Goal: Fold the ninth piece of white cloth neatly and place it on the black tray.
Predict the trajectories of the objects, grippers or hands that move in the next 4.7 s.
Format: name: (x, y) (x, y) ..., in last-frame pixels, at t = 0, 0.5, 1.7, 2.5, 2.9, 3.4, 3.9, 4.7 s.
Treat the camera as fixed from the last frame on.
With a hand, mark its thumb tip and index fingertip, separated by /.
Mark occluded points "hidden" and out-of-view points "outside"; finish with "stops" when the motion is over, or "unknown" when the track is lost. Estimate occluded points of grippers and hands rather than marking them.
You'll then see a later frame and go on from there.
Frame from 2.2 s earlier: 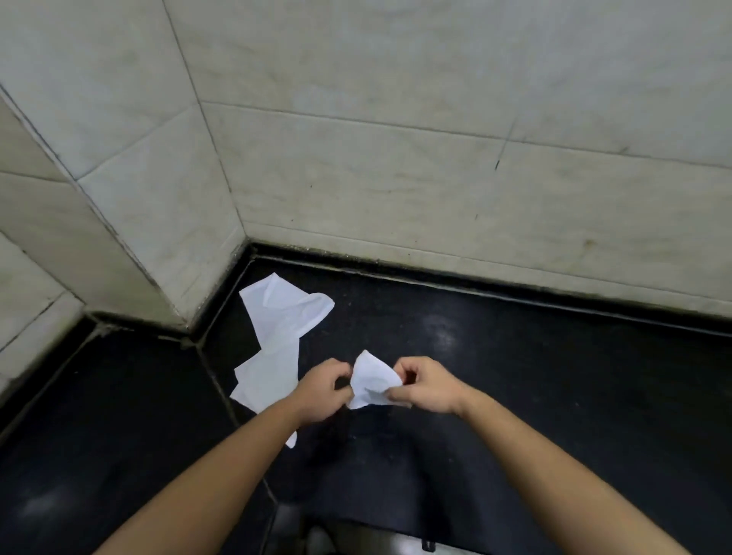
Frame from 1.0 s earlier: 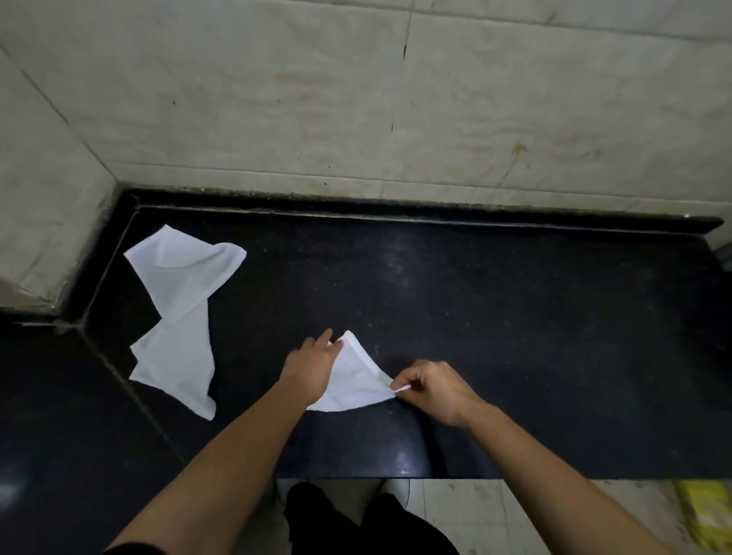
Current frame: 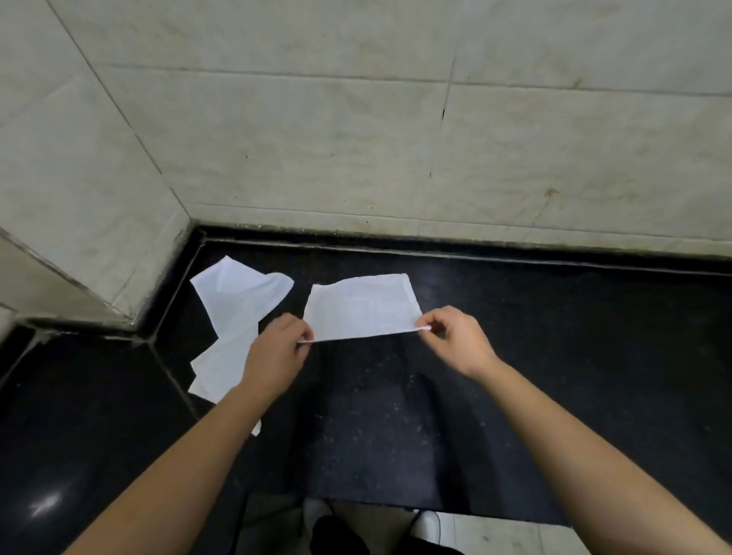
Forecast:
white square cloth: (361, 308) (365, 413) (362, 382) (359, 380) (361, 382) (368, 380) (369, 380) (346, 379)
left hand: (303, 347)/(305, 342) (304, 496)/(314, 484) (311, 363)/(309, 360) (333, 382)/(327, 356) (336, 386)/(328, 358) (336, 383)/(327, 356) (336, 383)/(327, 356) (312, 402)/(314, 386)
right hand: (423, 335)/(418, 331) (427, 461)/(419, 454) (410, 355)/(413, 364) (368, 375)/(377, 347) (387, 381)/(400, 353) (416, 368)/(427, 368) (417, 370)/(420, 376) (374, 356)/(380, 351)

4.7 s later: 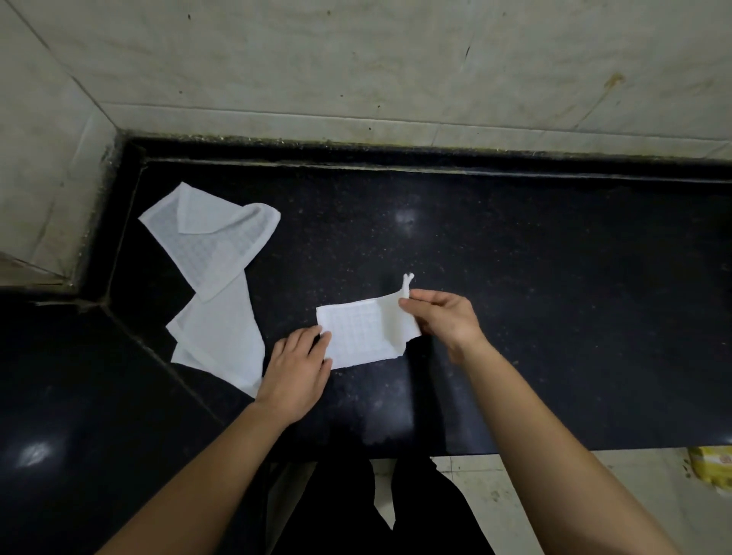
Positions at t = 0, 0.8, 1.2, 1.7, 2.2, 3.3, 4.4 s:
white square cloth: (366, 330) (341, 335) (350, 334) (351, 333) (346, 332) (470, 347) outside
left hand: (328, 358)/(324, 338) (306, 328)/(306, 318) (320, 315)/(317, 311) (339, 355)/(333, 308) (330, 359)/(325, 305) (443, 321)/(463, 323) outside
right hand: (401, 302)/(405, 296) (346, 328)/(343, 313) (373, 342)/(370, 325) (367, 360)/(365, 309) (364, 328)/(380, 303) (510, 346)/(503, 321) outside

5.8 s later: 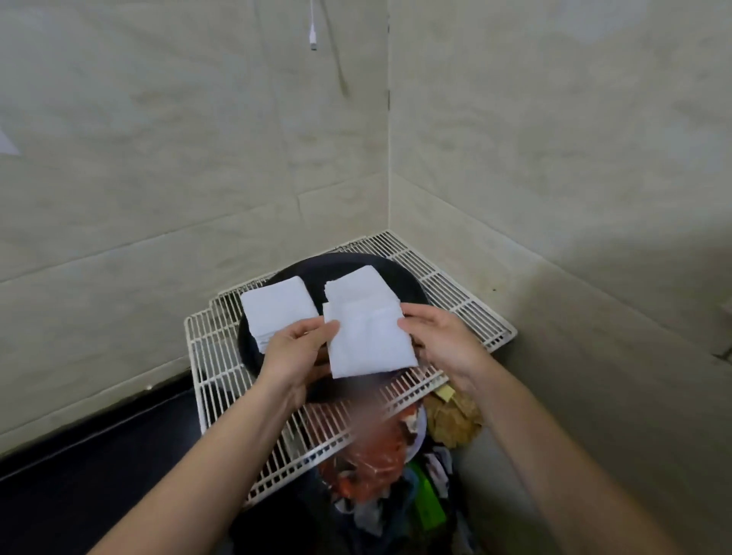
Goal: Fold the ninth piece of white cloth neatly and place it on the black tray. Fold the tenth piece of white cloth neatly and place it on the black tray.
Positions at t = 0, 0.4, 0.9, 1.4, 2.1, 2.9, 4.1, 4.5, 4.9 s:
white square cloth: (368, 338) (365, 282) (361, 286) (360, 289) (360, 289) hidden hidden hidden hidden
left hand: (336, 325)/(336, 327) (341, 289)/(330, 278) (331, 299)/(328, 287) (301, 254)/(296, 237) outside unknown
right hand: (402, 321)/(393, 309) (387, 271)/(383, 260) (386, 278)/(383, 266) (375, 230)/(378, 215) outside unknown

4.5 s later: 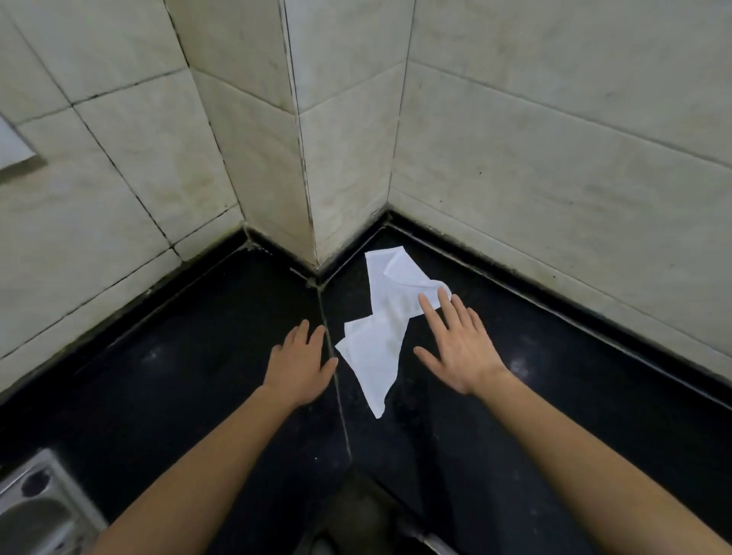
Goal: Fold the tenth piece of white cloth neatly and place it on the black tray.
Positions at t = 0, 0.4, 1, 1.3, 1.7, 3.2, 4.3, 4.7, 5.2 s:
white square cloth: (373, 356) (373, 356) (368, 363) (333, 340) (284, 353) (297, 319) (315, 392) stops
left hand: (335, 356)/(319, 322) (349, 326)/(334, 309) (341, 361)/(344, 355) (317, 325)/(319, 331) (249, 320)/(259, 313) (232, 341)/(235, 332) (259, 405)/(260, 400) (254, 386)/(253, 384) (258, 387)/(254, 382)
right hand: (415, 344)/(427, 293) (408, 322)/(398, 297) (407, 336)/(398, 304) (348, 339)/(345, 334) (309, 360)/(311, 340) (364, 316)/(360, 313) (363, 368)/(363, 372) (355, 350)/(359, 358) (364, 338)/(366, 329)

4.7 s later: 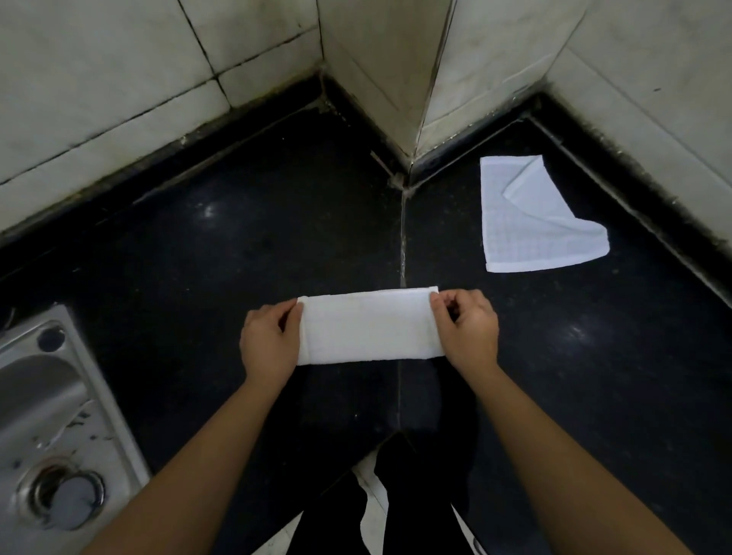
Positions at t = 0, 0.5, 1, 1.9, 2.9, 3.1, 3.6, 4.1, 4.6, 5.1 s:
white square cloth: (369, 326) (372, 325) (373, 325) (373, 324) (367, 325) (333, 326) (332, 314) (329, 329) stops
left hand: (295, 306)/(295, 301) (300, 306)/(296, 298) (300, 306)/(296, 301) (339, 333)/(326, 292) (273, 314)/(269, 290) (258, 327)/(254, 299) (259, 327)/(256, 300) (297, 341)/(295, 303) (304, 344)/(294, 300) (314, 352)/(296, 294)
right hand: (436, 296)/(438, 306) (457, 287)/(462, 274) (404, 275)/(411, 252) (428, 275)/(427, 254) (421, 300)/(429, 288) (350, 304)/(356, 286) (295, 330)/(303, 309) (345, 327)/(357, 289) (341, 329)/(358, 289) (365, 308)/(386, 282)

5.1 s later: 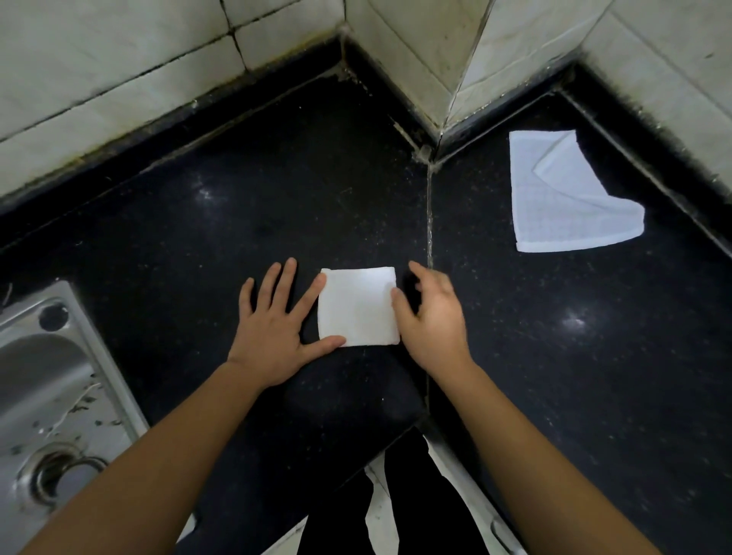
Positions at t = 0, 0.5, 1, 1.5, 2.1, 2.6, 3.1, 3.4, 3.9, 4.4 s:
white square cloth: (358, 307) (359, 303) (445, 303) outside hidden hidden hidden hidden hidden hidden
left hand: (338, 333)/(317, 272) (332, 331)/(298, 267) (402, 309)/(418, 298) outside unknown
right hand: (395, 286)/(415, 260) (381, 292)/(381, 286) (495, 296)/(482, 266) outside unknown

